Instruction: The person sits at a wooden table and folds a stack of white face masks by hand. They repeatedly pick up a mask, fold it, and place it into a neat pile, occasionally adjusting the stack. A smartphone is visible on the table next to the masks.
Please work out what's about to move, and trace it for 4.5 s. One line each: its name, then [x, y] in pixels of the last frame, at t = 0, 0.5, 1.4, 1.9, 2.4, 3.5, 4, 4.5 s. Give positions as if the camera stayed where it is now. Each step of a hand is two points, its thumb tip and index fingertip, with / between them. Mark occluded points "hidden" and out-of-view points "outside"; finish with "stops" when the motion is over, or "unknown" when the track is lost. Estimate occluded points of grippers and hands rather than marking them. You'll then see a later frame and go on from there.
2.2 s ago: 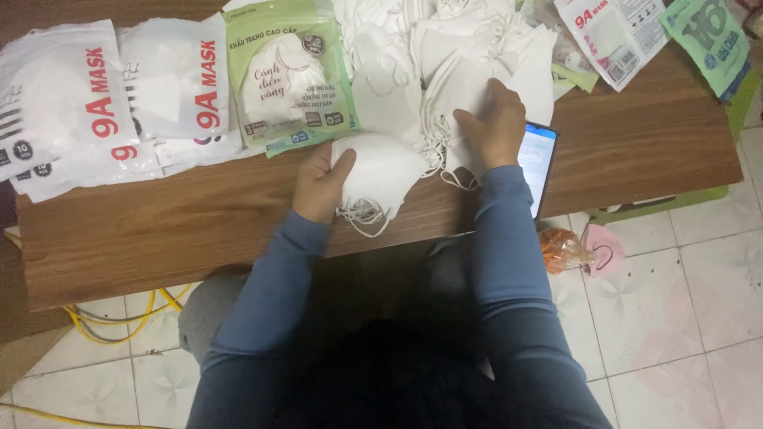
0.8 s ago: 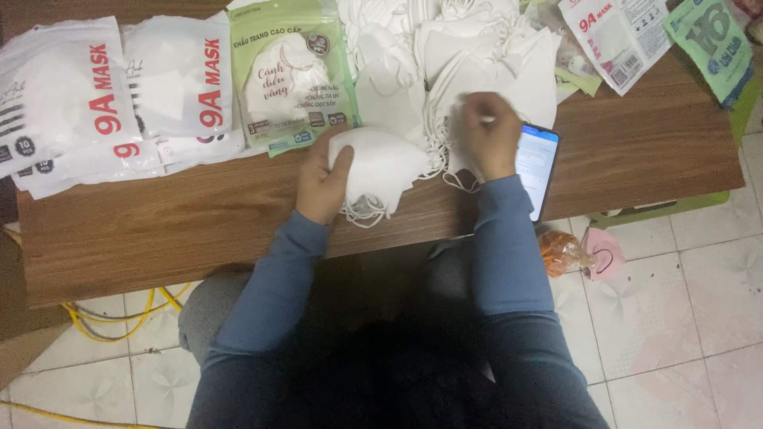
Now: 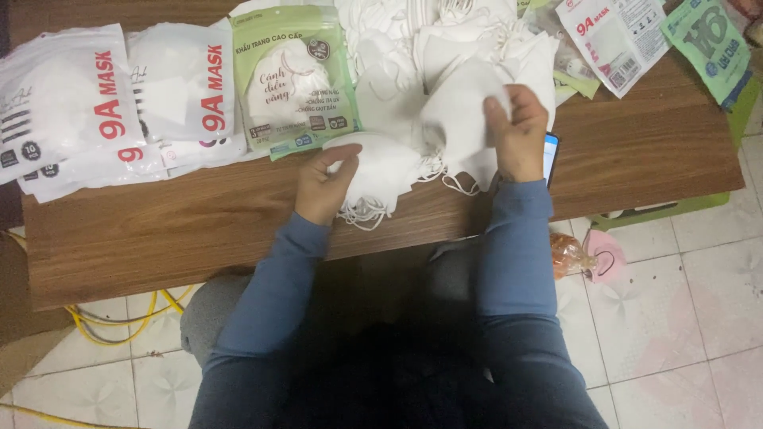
stack of white face masks: [376, 173] [377, 173] [377, 177] [350, 178] [359, 207] [300, 188] [338, 198] [378, 225]
left hand: [355, 155]/[356, 146] [352, 148]/[355, 146] [353, 151]/[356, 151] [315, 155]/[319, 153] [335, 174]/[340, 171] [252, 177]/[259, 170] [296, 186]/[298, 182] [342, 211]/[346, 209]
right hand: [489, 99]/[489, 93] [428, 123]/[430, 114] [489, 99]/[487, 97] [536, 97]/[539, 93] [381, 175]/[379, 170] [410, 171]/[427, 152] [430, 137]/[466, 110] [448, 138]/[460, 116]

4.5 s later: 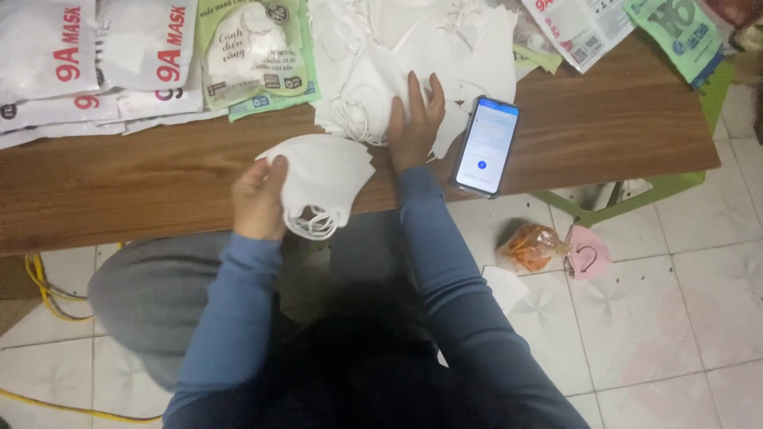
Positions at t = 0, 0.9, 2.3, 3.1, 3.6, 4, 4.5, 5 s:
stack of white face masks: [322, 179] [333, 175] [322, 177] [298, 197] [304, 183] [303, 190] [302, 184] [315, 166]
left hand: [283, 160]/[288, 160] [301, 158]/[306, 157] [293, 148]/[304, 153] [251, 151]/[265, 139] [258, 162]/[281, 151] [226, 153]/[288, 155] [304, 168]/[296, 166] [293, 149]/[298, 144]
right hand: [400, 99]/[410, 74] [397, 98]/[415, 81] [351, 159]/[356, 151] [318, 192]/[319, 177] [304, 192]/[312, 163] [317, 211]/[316, 187] [316, 161]/[319, 134] [344, 166]/[339, 146]

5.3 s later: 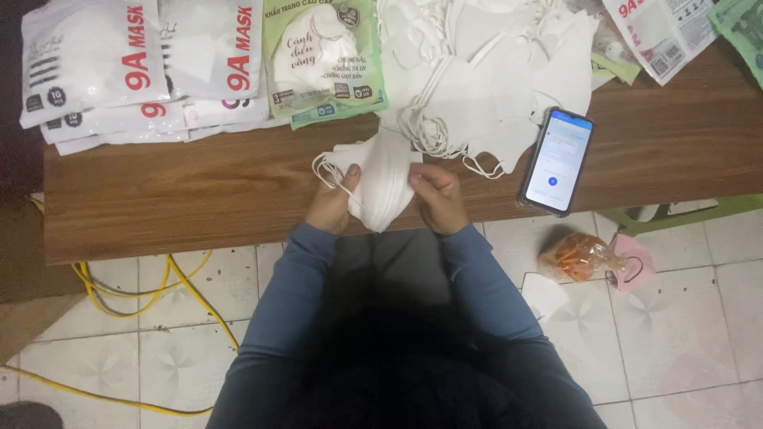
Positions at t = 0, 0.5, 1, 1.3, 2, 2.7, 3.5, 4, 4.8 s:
left hand: [356, 159]/[359, 147] [356, 154]/[362, 144] [354, 163]/[359, 150] [355, 161]/[361, 148] [358, 164]/[362, 151] [359, 166]/[363, 152] [359, 166]/[361, 151] [360, 165]/[362, 153] [372, 167]/[366, 155]
right hand: [412, 177]/[408, 164] [407, 184]/[414, 151] [414, 183]/[409, 165] [414, 182]/[410, 162] [416, 180]/[410, 163] [417, 179]/[412, 161] [415, 175]/[413, 151] [412, 175]/[415, 149] [404, 181]/[421, 139]

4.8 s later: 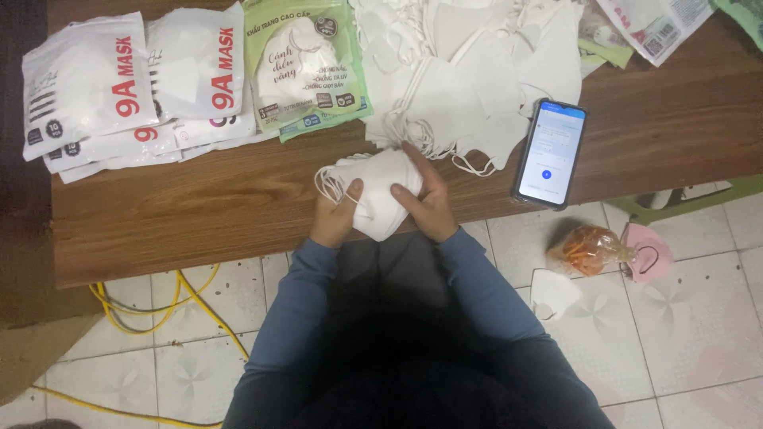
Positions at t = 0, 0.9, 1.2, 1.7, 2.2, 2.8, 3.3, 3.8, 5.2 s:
stack of white face masks: [377, 192] [338, 178] [338, 176] [333, 174] [345, 203] [362, 218] [354, 203] [375, 211] [225, 217]
white 9A MASK plastic bag: [656, 24] [656, 24] [656, 24] [656, 24] [656, 24] [656, 24] [656, 24] [656, 24] [419, 128]
left hand: [361, 174]/[357, 163] [348, 163]/[363, 145] [296, 182]/[315, 163] [289, 213]/[304, 194] [340, 184]/[347, 168] [354, 203]/[341, 187] [373, 245]/[351, 204] [365, 202]/[347, 182] [250, 221]/[248, 203]
right hand: [394, 186]/[409, 143] [431, 91]/[442, 77] [421, 99]/[448, 72] [439, 91]/[438, 93] [372, 237]/[367, 233] [383, 221]/[384, 197] [394, 207]/[389, 182] [414, 207]/[408, 164] [382, 218]/[357, 210]

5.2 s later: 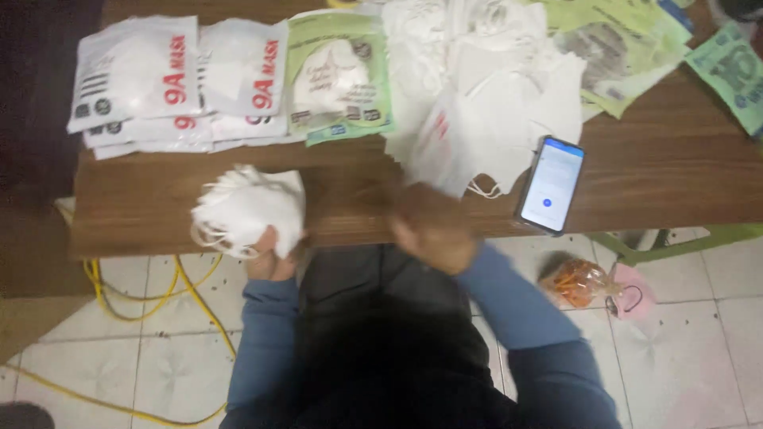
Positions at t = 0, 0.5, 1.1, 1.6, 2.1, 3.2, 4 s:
stack of white face masks: [250, 212] [248, 246] [397, 195] [407, 187] [409, 185] [357, 214] [361, 228]
white 9A MASK plastic bag: [444, 149] [308, 200] [302, 212] [288, 215] [283, 224] [292, 226] [365, 249]
left hand: [272, 219]/[273, 202] [277, 260]/[278, 231] [351, 215]/[323, 180] [353, 216]/[342, 186] [337, 226]/[334, 198] [316, 204]/[313, 193] [325, 245]/[255, 196]
right hand: [405, 223]/[384, 213] [313, 168]/[298, 163] [403, 210]/[404, 190] [413, 194]/[413, 175] [414, 191]/[414, 171] [356, 219]/[361, 198] [359, 230]/[357, 203]

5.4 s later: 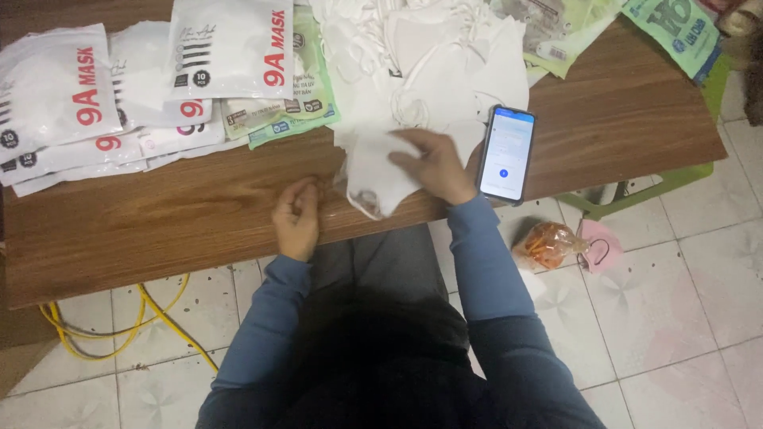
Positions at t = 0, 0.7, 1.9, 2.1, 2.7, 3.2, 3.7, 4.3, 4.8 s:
small stack of white face masks: [381, 173] [363, 217] [360, 209] [355, 212] stops
left hand: [310, 188]/[312, 179] [314, 184]/[325, 176] [320, 189]/[336, 190] [319, 188]/[336, 192] [312, 188]/[332, 194] [327, 194]/[337, 192] [320, 187]/[334, 182] [320, 183]/[333, 181] [320, 186]/[337, 187]
right hand: [387, 157]/[388, 134] [370, 191]/[370, 182] [385, 188]/[389, 179] [380, 185]/[382, 180] [402, 177]/[401, 171] [385, 154]/[388, 148] [453, 85]/[463, 77] [366, 178]/[367, 160] [361, 181]/[361, 172]

